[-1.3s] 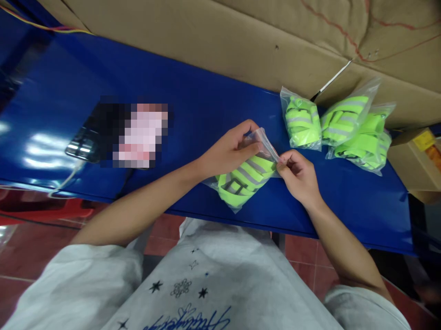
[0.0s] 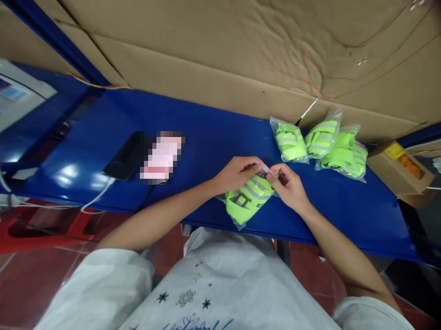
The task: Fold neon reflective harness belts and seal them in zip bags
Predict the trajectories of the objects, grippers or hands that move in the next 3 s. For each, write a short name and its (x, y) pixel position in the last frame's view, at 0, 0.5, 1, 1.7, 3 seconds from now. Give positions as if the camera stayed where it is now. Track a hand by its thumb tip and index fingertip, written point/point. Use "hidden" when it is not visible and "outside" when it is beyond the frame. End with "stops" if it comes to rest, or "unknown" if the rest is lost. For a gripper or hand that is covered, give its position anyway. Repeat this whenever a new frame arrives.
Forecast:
zip bag with neon reflective harness: (248, 198) (249, 202) (250, 192) (253, 148) (249, 139)
left hand: (263, 166)/(264, 172) (268, 172)/(257, 180) (264, 158)/(256, 169) (252, 148)/(246, 130) (253, 160)/(259, 142)
right hand: (267, 174)/(269, 177) (264, 177)/(267, 182) (276, 169)/(281, 181) (248, 194)/(244, 178) unknown

